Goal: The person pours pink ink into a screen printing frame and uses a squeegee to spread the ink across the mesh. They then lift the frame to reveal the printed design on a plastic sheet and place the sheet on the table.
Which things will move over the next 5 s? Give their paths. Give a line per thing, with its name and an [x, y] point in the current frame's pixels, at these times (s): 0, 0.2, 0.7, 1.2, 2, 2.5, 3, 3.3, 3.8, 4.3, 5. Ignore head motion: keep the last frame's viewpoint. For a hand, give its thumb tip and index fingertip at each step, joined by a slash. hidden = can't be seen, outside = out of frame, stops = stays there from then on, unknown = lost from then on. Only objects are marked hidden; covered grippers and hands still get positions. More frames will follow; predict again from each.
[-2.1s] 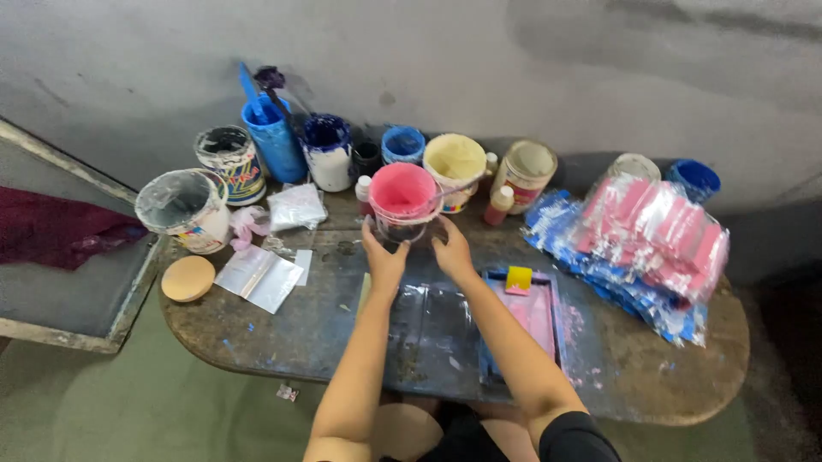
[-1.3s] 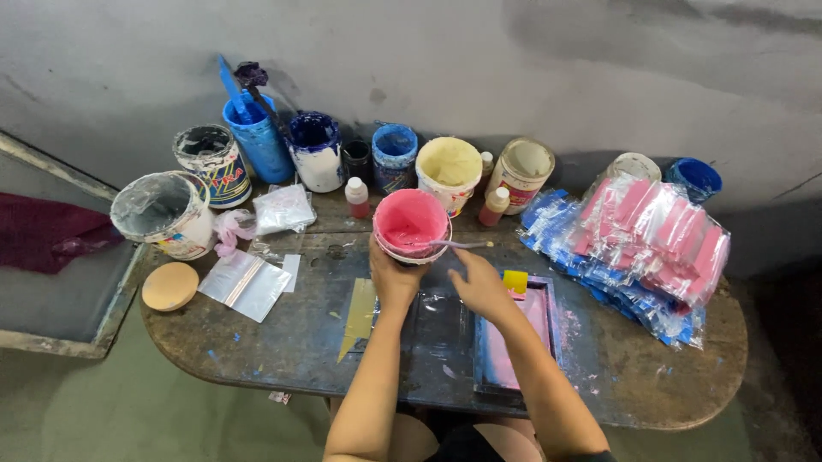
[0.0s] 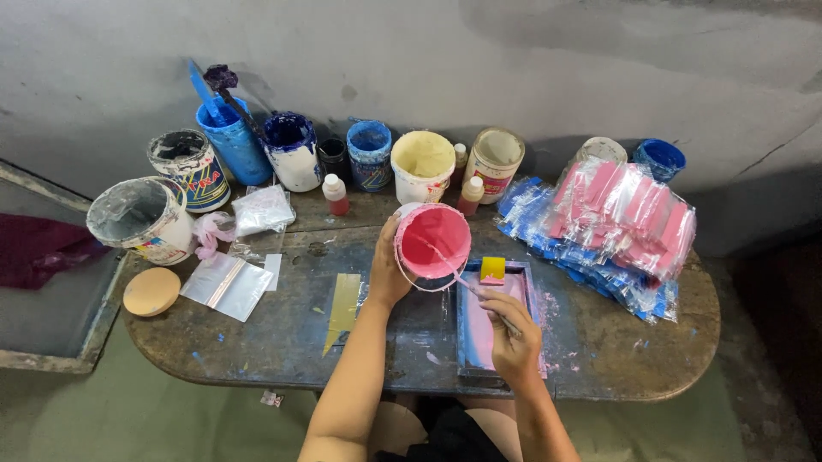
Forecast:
long ink-coated stirring stick: [467, 285] [482, 286] [502, 281] [550, 290] [592, 339] [591, 338] [591, 336] [596, 340] [587, 340] [595, 337] [600, 345]
right hand: [491, 309]/[480, 304] [513, 309]/[503, 302] [552, 306]/[540, 301] [614, 327]/[608, 321] [649, 364]/[639, 359] [645, 363]/[634, 359] [643, 363]/[633, 357] [654, 370]/[646, 365] [637, 367]/[630, 361] [649, 366]/[642, 363] [657, 375]/[649, 373]

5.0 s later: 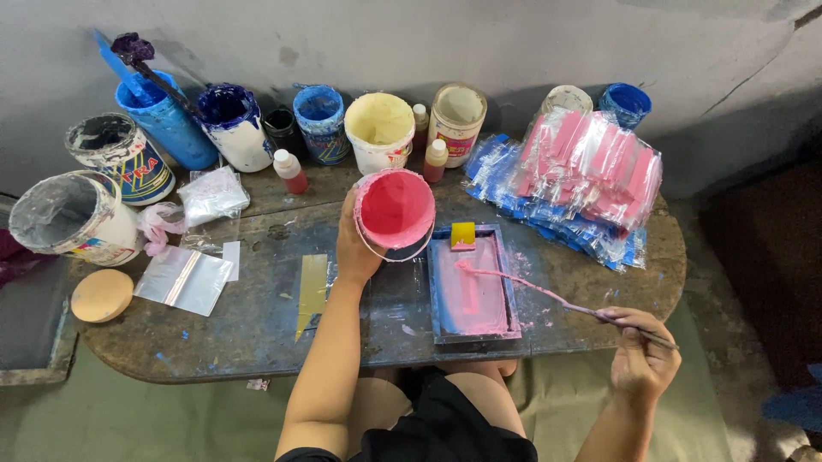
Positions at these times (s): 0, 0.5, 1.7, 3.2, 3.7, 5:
pink ink bucket: [394, 210] [399, 212] [328, 179] [320, 170] stops
long ink-coated stirring stick: [569, 305] [579, 288] [374, 156] stops
small yellow squeegee: [464, 235] [464, 235] [464, 235] [459, 253] [460, 282] [461, 238]
left hand: [399, 230]/[358, 190] [402, 232]/[364, 191] [359, 210]/[297, 200] [432, 293]/[432, 235] [436, 293]/[430, 237] [439, 296]/[433, 237]
right hand: [628, 325]/[620, 324] [652, 320]/[647, 318] [474, 264]/[474, 249] [469, 254]/[466, 255] [474, 282]/[469, 282] [465, 227]/[465, 228]

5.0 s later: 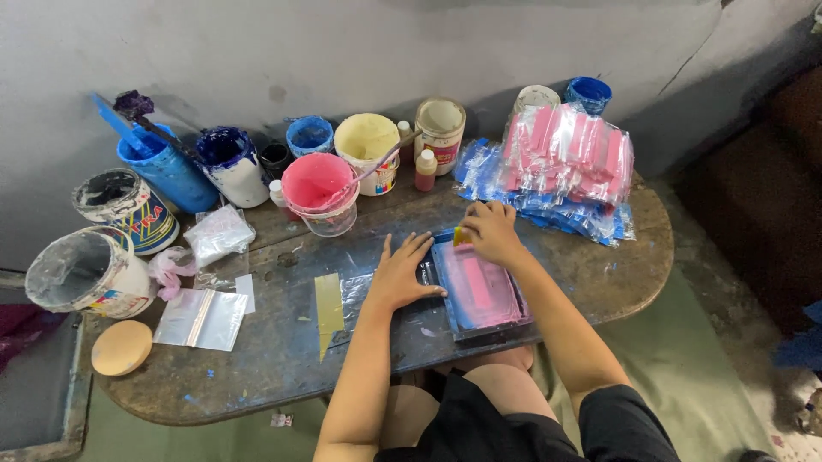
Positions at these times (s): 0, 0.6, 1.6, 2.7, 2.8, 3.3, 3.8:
small yellow squeegee: [461, 236] [505, 212] stops
blue screen printing frame: [479, 282] [479, 282] [476, 278] [527, 259] [528, 261] [525, 265] [467, 280]
left hand: [449, 294]/[434, 240] [449, 294]/[434, 240] [425, 260]/[420, 231] [425, 263]/[422, 241] [430, 275]/[429, 258] [447, 295]/[448, 281] [392, 242]/[393, 235]
right hand: [461, 228]/[462, 229] [462, 221]/[461, 212] [472, 337]/[468, 327] [521, 318]/[518, 309] [523, 316]/[520, 307] [519, 318]/[518, 309] [469, 336]/[464, 333]

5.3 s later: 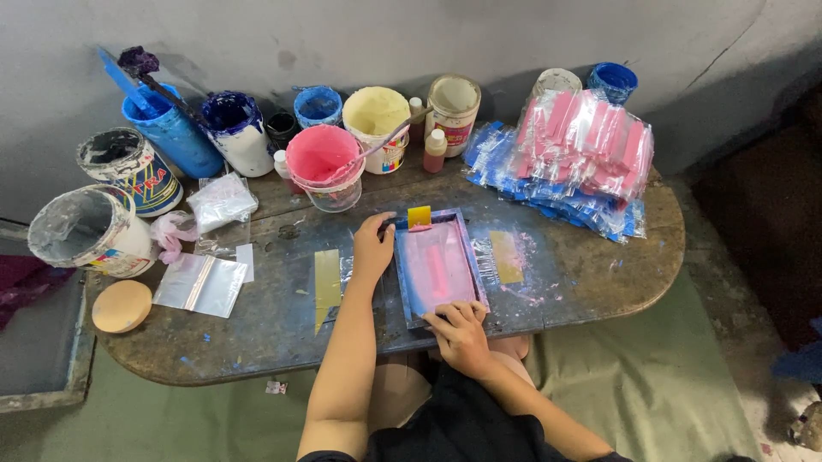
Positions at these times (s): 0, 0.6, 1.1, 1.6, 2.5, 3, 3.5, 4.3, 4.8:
small yellow squeegee: [419, 218] [419, 218] [406, 220] [404, 240] [428, 310] [425, 225] [438, 284] [407, 231] [431, 303]
right hand: [429, 323]/[426, 318] [425, 327]/[425, 308] [421, 217]/[416, 203] [428, 238]/[421, 241] [454, 304]/[442, 303] [444, 221]/[436, 224] [460, 288]/[446, 282] [424, 233]/[414, 235] [454, 304]/[438, 305]

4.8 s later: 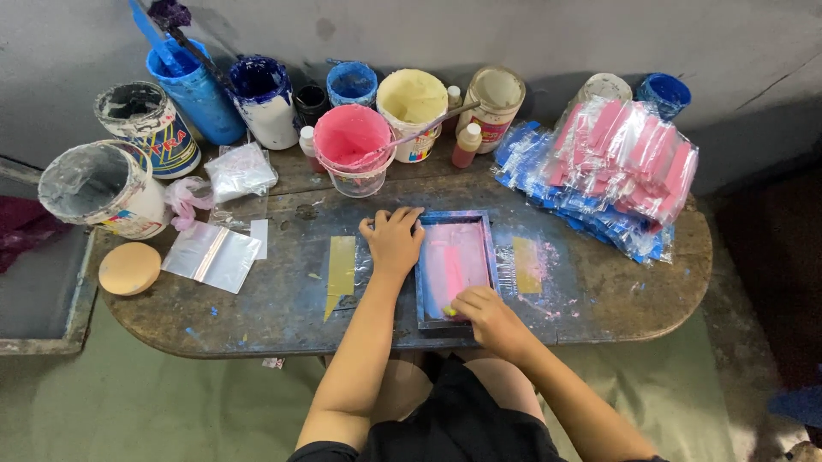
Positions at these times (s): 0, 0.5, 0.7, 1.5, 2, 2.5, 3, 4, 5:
small yellow squeegee: [451, 311] [445, 233] [436, 246] [450, 229] [436, 216] [476, 222] stops
blue screen printing frame: [456, 268] [456, 268] [456, 268] [456, 268] [456, 268] [457, 269] [459, 266] [491, 258] [414, 269]
left hand: [417, 221]/[419, 213] [417, 221]/[421, 214] [417, 222]/[419, 214] [416, 223]/[420, 214] [415, 220]/[418, 211] [403, 220]/[406, 204] [406, 224]/[406, 203] [380, 239]/[388, 232] [376, 253]/[369, 238]
right hand: [470, 310]/[452, 309] [462, 225]/[450, 223] [461, 249]/[448, 244] [469, 222]/[461, 220] [461, 212]/[451, 195] [455, 333]/[452, 313] [465, 325]/[457, 316] [497, 328]/[483, 316] [425, 327]/[407, 322]

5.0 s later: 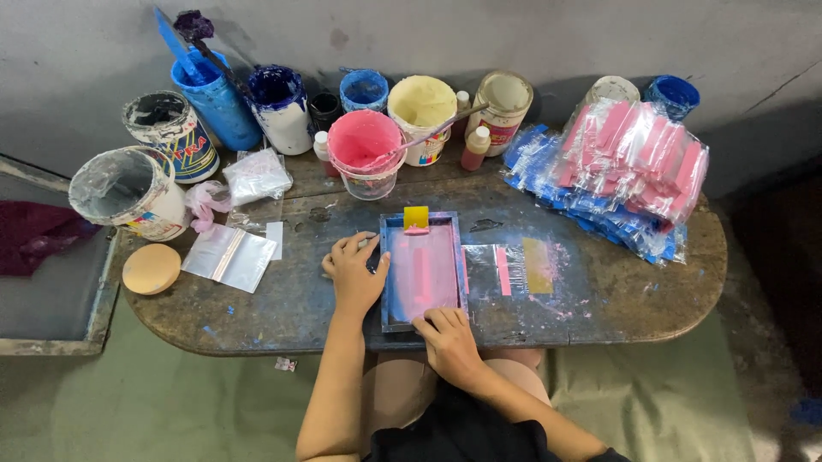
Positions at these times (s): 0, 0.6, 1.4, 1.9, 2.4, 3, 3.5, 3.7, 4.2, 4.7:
small yellow squeegee: [416, 219] [416, 219] [416, 248] [427, 296] [425, 231] [413, 249] [415, 303] [421, 309] [428, 243] [432, 310]
right hand: [434, 327]/[416, 322] [424, 318]/[422, 303] [420, 252]/[421, 250] [435, 300]/[432, 298] [428, 236]/[433, 241] [433, 252]/[418, 250] [429, 305]/[421, 307] [431, 307]/[424, 308] [441, 244]/[434, 245] [443, 310]/[436, 311]

